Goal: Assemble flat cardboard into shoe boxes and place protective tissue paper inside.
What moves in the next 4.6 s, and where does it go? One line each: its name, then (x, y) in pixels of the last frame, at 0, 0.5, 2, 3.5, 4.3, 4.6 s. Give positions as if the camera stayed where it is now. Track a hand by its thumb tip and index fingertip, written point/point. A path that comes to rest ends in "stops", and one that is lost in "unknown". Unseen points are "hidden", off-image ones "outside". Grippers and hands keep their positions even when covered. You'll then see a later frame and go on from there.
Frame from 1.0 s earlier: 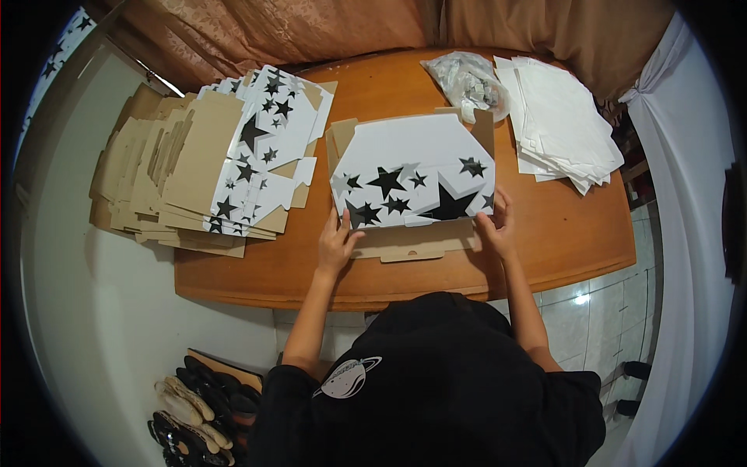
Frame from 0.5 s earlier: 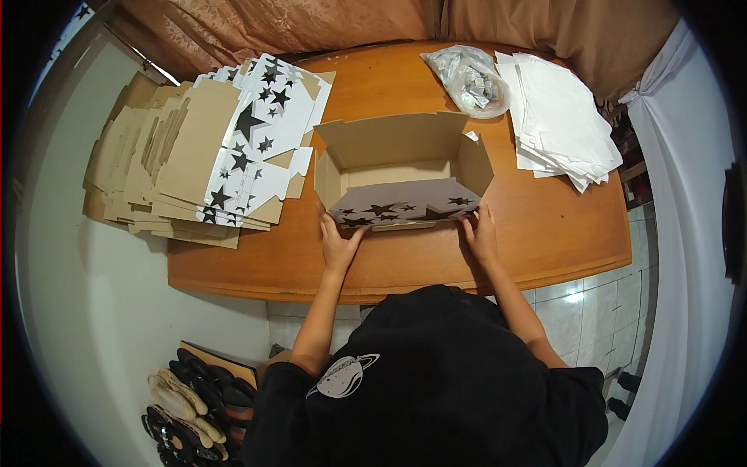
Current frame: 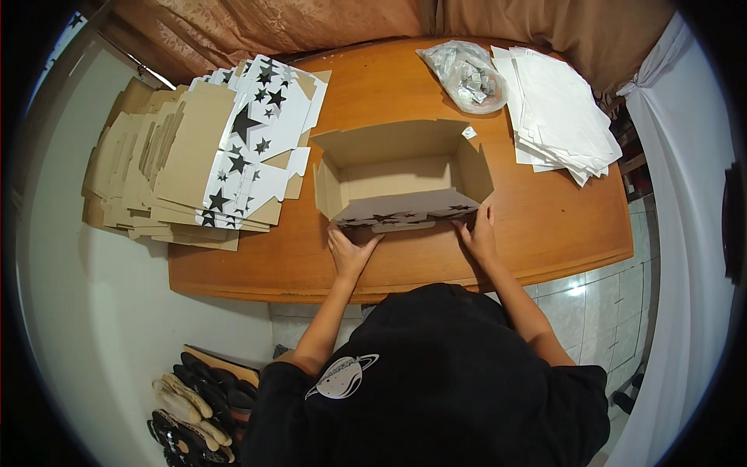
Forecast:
white cardboard shoe box with black stars: (403, 177) (407, 191) (405, 213) stops
left hand: (380, 236)/(337, 220) (336, 229)/(330, 227) (375, 256)/(312, 224) (413, 230)/(415, 198) (433, 236)/(418, 195) (428, 233)/(418, 194)
right hand: (455, 221)/(472, 204) (479, 216)/(486, 202) (449, 203)/(442, 185) (472, 237)/(510, 208) (436, 248)/(445, 222) (437, 247)/(447, 220)

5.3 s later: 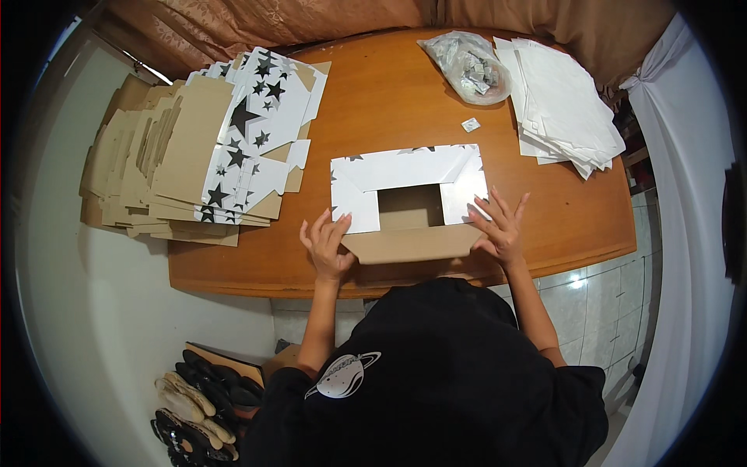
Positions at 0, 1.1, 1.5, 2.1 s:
left hand: (365, 244)/(348, 218) (400, 234)/(388, 212) (404, 218)/(387, 198) (404, 192)/(377, 163)
right hand: (468, 243)/(470, 214) (430, 230)/(429, 205) (430, 231)/(429, 203) (424, 224)/(433, 191)

